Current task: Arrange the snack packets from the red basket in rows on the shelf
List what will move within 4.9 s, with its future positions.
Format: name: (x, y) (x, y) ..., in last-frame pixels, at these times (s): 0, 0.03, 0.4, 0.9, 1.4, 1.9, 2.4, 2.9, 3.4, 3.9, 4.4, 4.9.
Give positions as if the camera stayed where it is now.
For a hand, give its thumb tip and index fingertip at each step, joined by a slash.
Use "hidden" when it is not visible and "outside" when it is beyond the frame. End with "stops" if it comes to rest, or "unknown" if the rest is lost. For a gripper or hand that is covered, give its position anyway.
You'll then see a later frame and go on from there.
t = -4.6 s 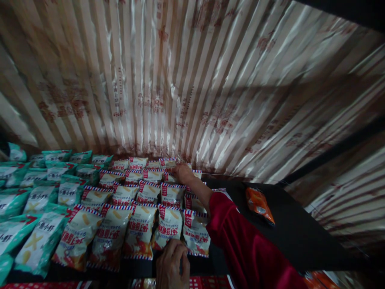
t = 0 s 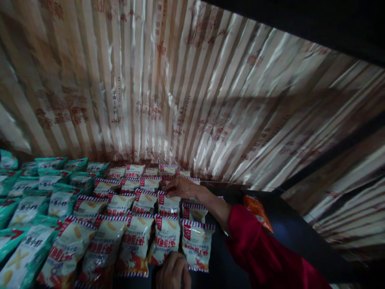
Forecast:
left hand: (180, 266)/(187, 268) (180, 266)/(187, 268) (180, 265)/(187, 269) (180, 266)/(188, 270) (179, 278)/(188, 280) (175, 270)/(182, 272) (172, 263)/(178, 266) (178, 279)/(184, 283) outside/(170, 277) outside/(174, 282) outside/(170, 275) outside/(173, 276)
right hand: (168, 197)/(166, 195) (168, 197)/(166, 195) (169, 192)/(168, 194) (170, 191)/(168, 191) (166, 221)/(165, 216) (167, 213)/(164, 216) (169, 215)/(165, 210) (236, 277)/(227, 265) (209, 283)/(204, 260) (210, 287)/(204, 263) (210, 284)/(205, 263) (211, 283)/(205, 263)

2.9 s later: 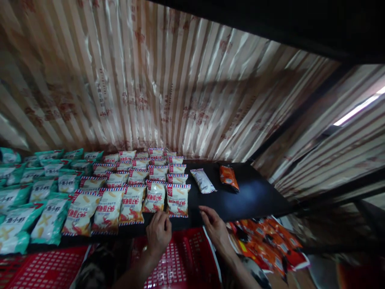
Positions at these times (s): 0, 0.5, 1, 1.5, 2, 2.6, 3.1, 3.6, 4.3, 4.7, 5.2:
left hand: (165, 219)/(169, 220) (156, 226)/(160, 219) (157, 229)/(163, 221) (156, 228)/(160, 218) (158, 228)/(162, 218) (156, 231)/(160, 220) (172, 241)/(179, 228) (172, 236)/(178, 222) (176, 231)/(185, 219) (178, 225)/(184, 216) (180, 226)/(185, 215)
right hand: (203, 211)/(199, 207) (187, 219)/(184, 208) (188, 221)/(185, 209) (188, 220)/(186, 210) (189, 219)/(186, 210) (189, 221)/(187, 209) (192, 223)/(189, 211) (192, 226)/(189, 215) (200, 196)/(194, 188) (198, 165)/(188, 164) (189, 159)/(180, 161)

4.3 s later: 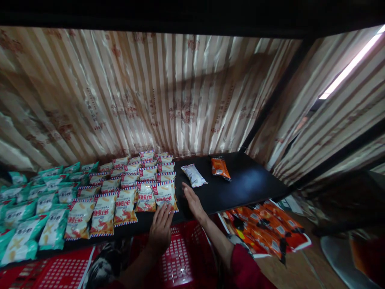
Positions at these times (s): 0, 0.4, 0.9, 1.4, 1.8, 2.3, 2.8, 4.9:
white snack packet with striped edges: (194, 176) (194, 176) (194, 176) (190, 175) (191, 176) (197, 180) (196, 210) (175, 263)
left hand: (167, 225)/(174, 213) (169, 220)/(174, 211) (172, 221)/(175, 209) (170, 221)/(175, 210) (168, 237)/(176, 225) (163, 257)/(171, 243) (172, 248)/(174, 248) unknown
right hand: (186, 189)/(182, 184) (182, 161)/(175, 162) (176, 157)/(169, 160) (193, 165)/(191, 164) (196, 185)/(199, 178) (204, 195)/(202, 190) (204, 234)/(201, 228) (183, 258)/(180, 254)

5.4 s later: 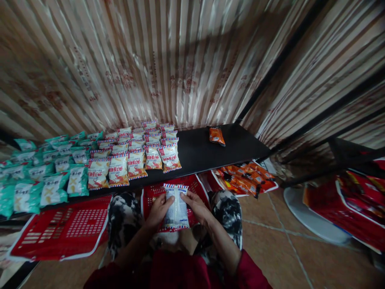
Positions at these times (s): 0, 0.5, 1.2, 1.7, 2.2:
white snack packet with striped edges: (176, 207) (170, 201) (170, 198) (167, 198) (172, 197)
left hand: (175, 197)/(175, 197) (170, 194)/(167, 193) stops
right hand: (182, 195)/(176, 194) (181, 198)/(177, 200) (182, 195)/(184, 191) (177, 199)/(173, 192) (173, 207)/(174, 191)

